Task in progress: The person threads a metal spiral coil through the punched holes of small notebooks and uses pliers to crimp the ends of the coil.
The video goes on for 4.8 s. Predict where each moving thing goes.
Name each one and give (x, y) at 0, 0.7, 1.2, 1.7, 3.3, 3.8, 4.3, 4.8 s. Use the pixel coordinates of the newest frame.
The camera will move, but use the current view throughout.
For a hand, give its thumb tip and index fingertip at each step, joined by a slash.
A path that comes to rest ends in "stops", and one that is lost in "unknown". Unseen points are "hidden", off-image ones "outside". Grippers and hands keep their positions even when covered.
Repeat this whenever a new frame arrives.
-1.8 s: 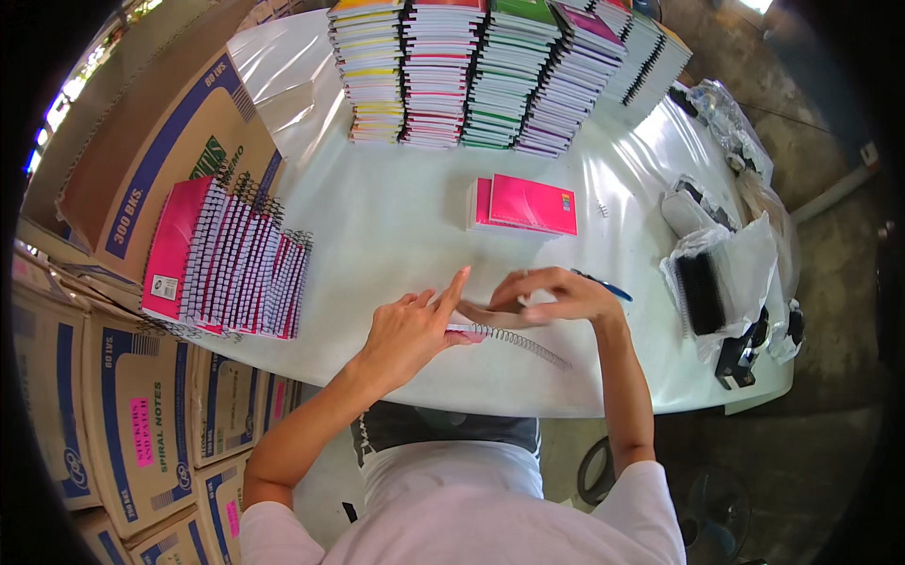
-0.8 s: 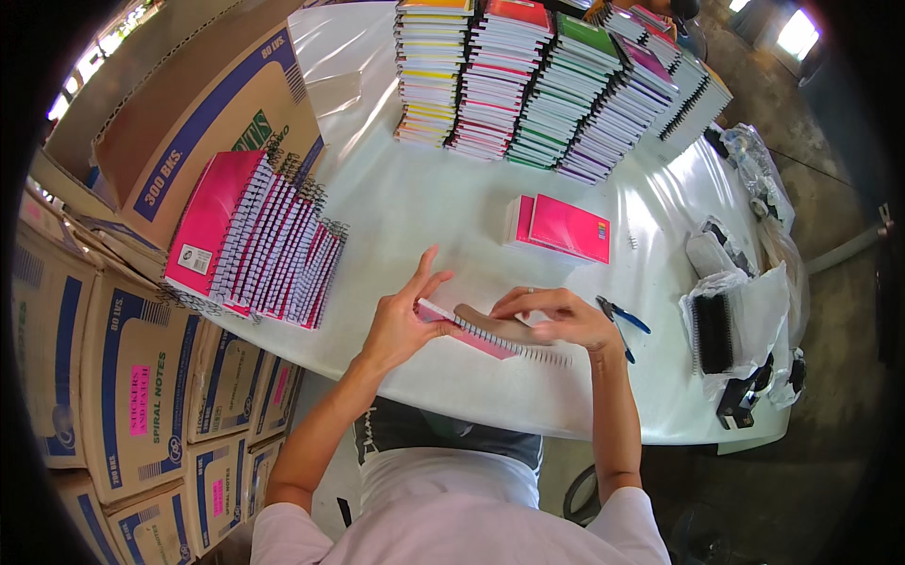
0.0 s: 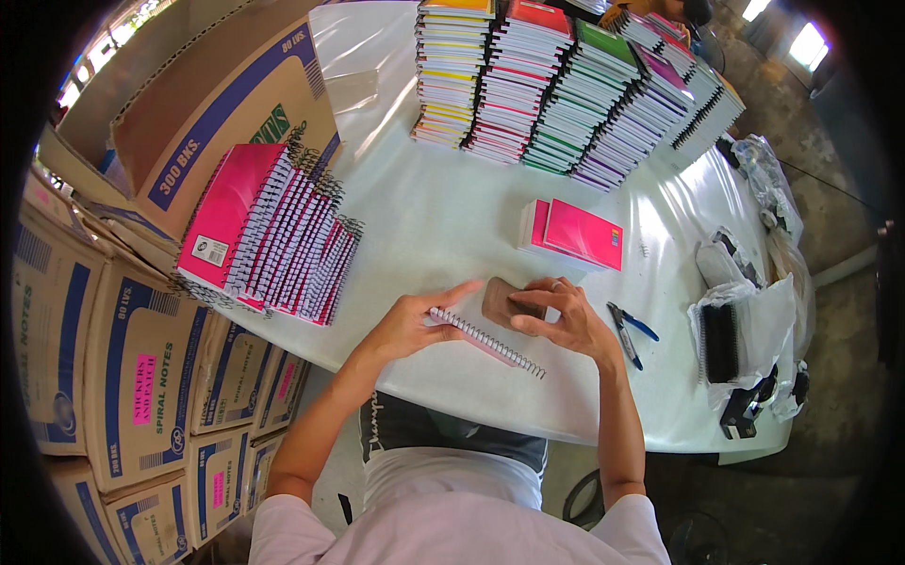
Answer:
pink notebook: (474, 336) (477, 307) (444, 283) (337, 281) (221, 206) stops
pink notebook: (583, 233) (583, 233) (583, 233) (583, 233) (565, 228) (569, 248) (549, 223) (513, 323)
brown leather wallet: (513, 305) (515, 292) (515, 292) (515, 292) (515, 292) (515, 292) (490, 309) (664, 358)
blue-handled pliers: (628, 329) (509, 375) (526, 356) (679, 338) stops
black metal spiral coil: (486, 340) (490, 303) (470, 292) (344, 301) (248, 214) stops
left hand: (464, 339)/(469, 278) (480, 325)/(481, 282) (458, 324)/(467, 281) (227, 330)/(267, 210) (542, 254)/(543, 259) (577, 245)/(576, 217) (543, 222)/(541, 207) (494, 335)/(514, 308)
right hand: (515, 327)/(518, 296) (495, 383)/(503, 343) (527, 355)/(514, 335) (433, 295)/(429, 215) (564, 234)/(562, 221) (551, 313)/(573, 286) (468, 324)/(498, 285) (518, 345)/(538, 314)

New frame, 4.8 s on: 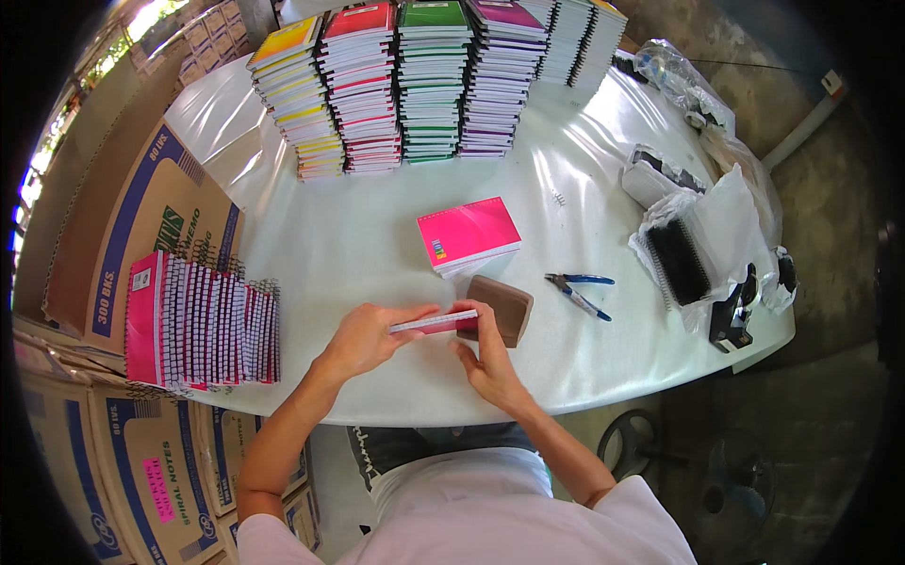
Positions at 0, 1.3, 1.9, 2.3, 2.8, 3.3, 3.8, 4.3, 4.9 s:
pink notebook: (436, 323) (411, 345) (408, 340) (406, 338) (406, 351) (407, 357) (398, 367) (411, 360) (405, 356)
brown leather wallet: (498, 309) (498, 309) (498, 309) (498, 309) (498, 309) (558, 294) (514, 326) (467, 345) (450, 341)
black metal spiral coil: hidden (657, 254) (500, 328) (503, 328) (490, 337) (483, 346) (490, 375) (502, 371) (465, 372)
left hand: (422, 340)/(434, 308) (441, 352)/(446, 307) (443, 346)/(449, 306) (449, 346)/(447, 307) (446, 361)/(457, 326) (443, 362)/(455, 308) (416, 385)/(436, 346) (422, 371)/(423, 311) (415, 365)/(389, 280)
right hand: (450, 341)/(456, 307) (640, 258)/(647, 253) (483, 337)/(472, 321) (479, 336)/(469, 322) (537, 331)/(537, 299) (564, 330)/(553, 294) (546, 331)/(516, 300) (497, 349)/(469, 339) (483, 353)/(457, 338)

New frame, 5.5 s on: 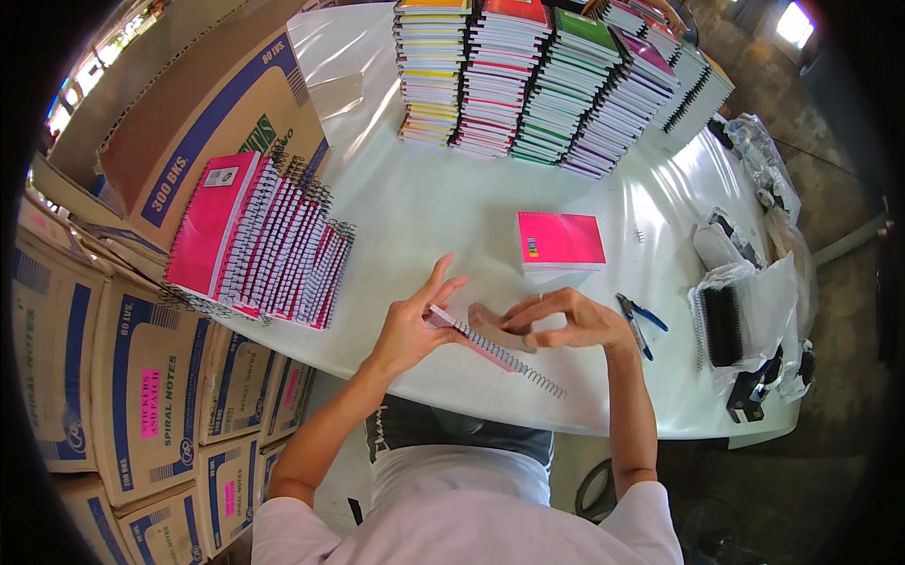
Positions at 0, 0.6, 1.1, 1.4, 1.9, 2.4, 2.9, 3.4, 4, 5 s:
pink notebook: (471, 338) (479, 344) (436, 286) (451, 288) (463, 282) (276, 173) (213, 220) stops
brown leather wallet: (502, 328) (489, 326) (555, 321) stops
blue-handled pliers: (638, 319) (638, 319) (638, 319) (602, 333) (486, 357) (618, 287) (649, 310) stops
black metal spiral coil: (506, 356) (489, 344) (442, 288) (460, 283) (473, 282) (310, 171) (235, 223) stops
left hand: (468, 344)/(444, 252) (461, 340)/(438, 254) (425, 319)/(430, 272) (450, 316)/(448, 267) (421, 321)/(463, 264) (254, 282)/(272, 172) (221, 312)/(198, 209) (417, 345)/(454, 326) (431, 335)/(467, 314) (486, 303)/(498, 257)
right hand: (542, 349)/(515, 334) (523, 340)/(502, 325) (604, 336)/(618, 300) (587, 344)/(600, 312) (483, 371)/(481, 335) (620, 297)/(617, 277) (564, 263)/(559, 236) (560, 270)/(549, 245) (562, 251)/(557, 240) (556, 263)/(554, 242)

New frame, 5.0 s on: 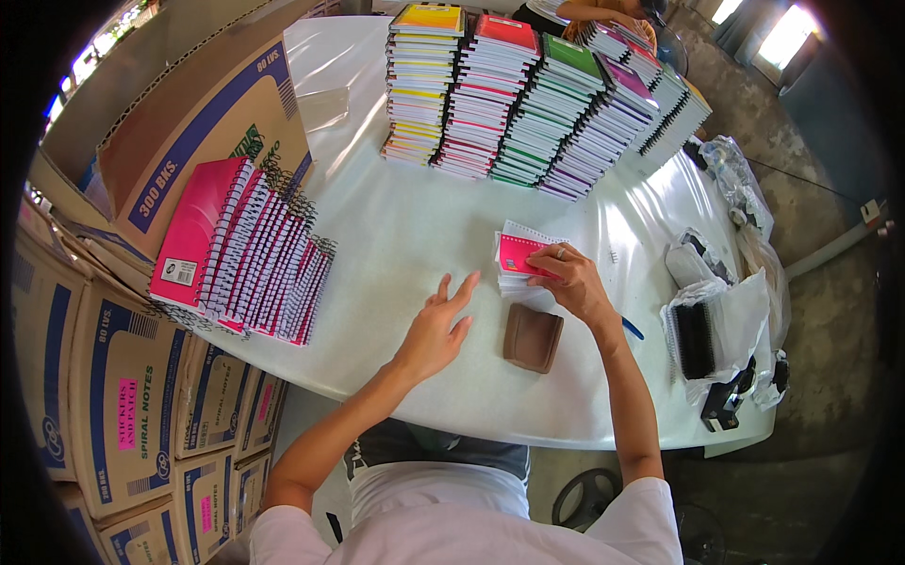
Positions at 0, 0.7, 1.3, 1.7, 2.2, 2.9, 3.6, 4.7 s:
pink notebook: (532, 256) (534, 257) (536, 262) (477, 315) (466, 366) (481, 368) (479, 367) (468, 369)
brown leather wallet: (532, 338) (532, 338) (532, 338) (526, 342) (539, 334) (539, 334) (539, 334) (541, 357)
black metal spiral coil: hidden hidden hidden hidden hidden (682, 330) (550, 379) (531, 389)
left hand: (464, 320)/(477, 276) (480, 303)/(475, 252) (483, 268)/(476, 251) (439, 310)/(449, 281) (444, 366)/(417, 292) (481, 384)/(502, 346) (487, 379)/(501, 341) (481, 391)/(500, 324)
right hand: (533, 282)/(532, 262) (530, 281)/(530, 262) (541, 269)/(539, 249) (504, 367)/(534, 317) (474, 378)/(496, 344) (671, 324)/(676, 324) (520, 379)/(520, 364) (576, 373)/(545, 357)

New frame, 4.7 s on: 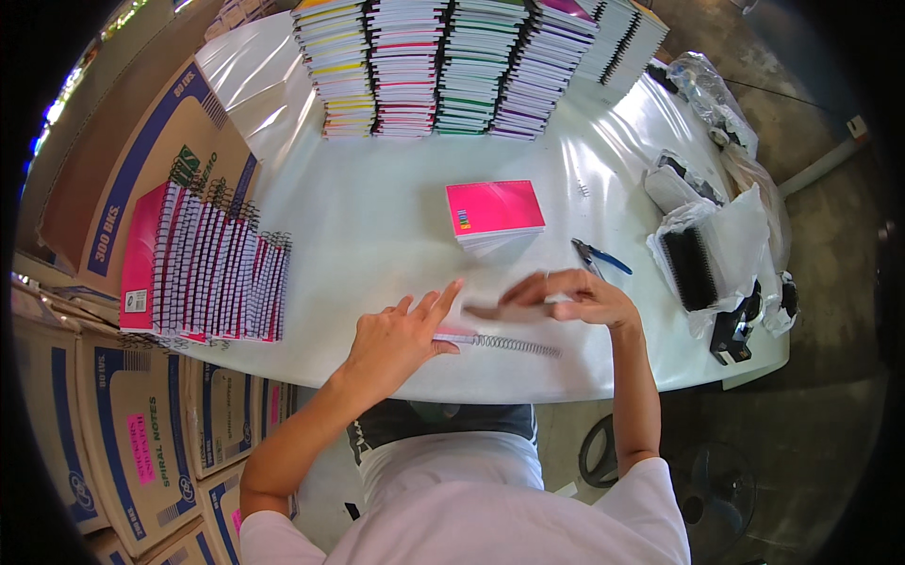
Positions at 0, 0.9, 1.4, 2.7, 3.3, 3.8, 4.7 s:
pink notebook: (428, 336) (426, 328) (419, 324) (407, 288) (398, 295) (133, 247) (148, 255)
brown leather wallet: (509, 309) (488, 311) (449, 316) (488, 290) stops
blue-handled pliers: (597, 258) (597, 258) (597, 258) (523, 319) (444, 349) (599, 262) (603, 271)
black metal spiral coil: (509, 345) (488, 324) (458, 336) (429, 288) (422, 288) (133, 243) (174, 254)
left hand: (458, 355)/(462, 282) (432, 338)/(435, 264) (421, 338)/(402, 254) (428, 323)/(415, 278) (408, 324)/(404, 271) (142, 288)/(107, 234) (180, 331)/(155, 292)
right hand: (550, 321)/(517, 309) (552, 312)/(494, 312) (487, 322)/(462, 312) (523, 333)/(513, 301) (461, 362)/(442, 338) (607, 262)/(609, 234) (194, 221)/(168, 189)

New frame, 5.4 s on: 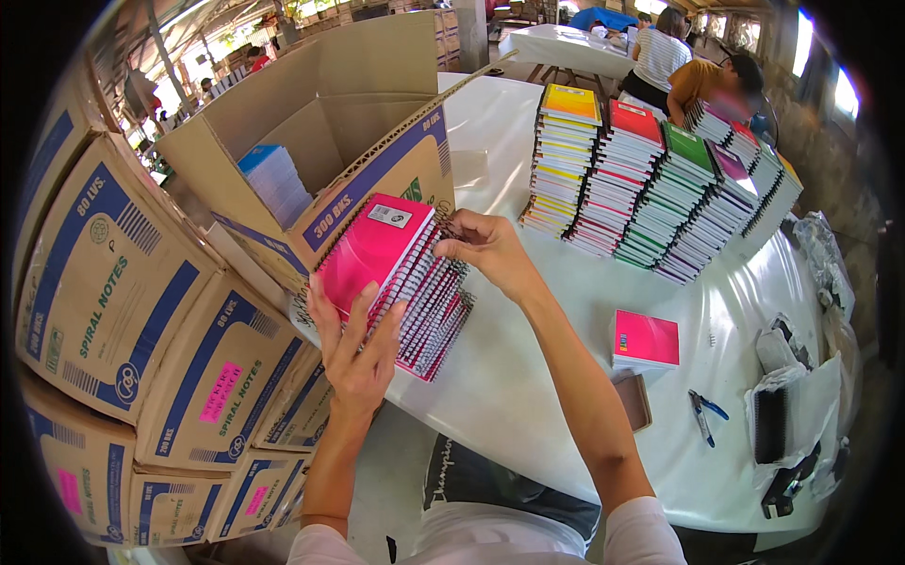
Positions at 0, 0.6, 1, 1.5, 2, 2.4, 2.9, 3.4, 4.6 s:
pink notebook: (646, 338) (646, 338) (647, 338) (646, 341) (647, 337) (648, 336) (648, 336) (646, 334) (570, 424)
left hand: (388, 327)/(396, 303) (382, 318)/(378, 298) (434, 388)/(434, 397) (540, 388)/(577, 377) (564, 382)/(597, 361) (575, 377)/(599, 356) (577, 375)/(600, 356) (609, 319)/(601, 310) (575, 437)/(598, 402)
right hand: (434, 251)/(439, 242) (554, 283)/(557, 263) (640, 362)/(636, 338) (636, 364)/(637, 345) (637, 358)/(637, 345) (638, 357)/(638, 345) (636, 355)/(636, 344) (627, 367)/(635, 339) (681, 415)/(692, 398)

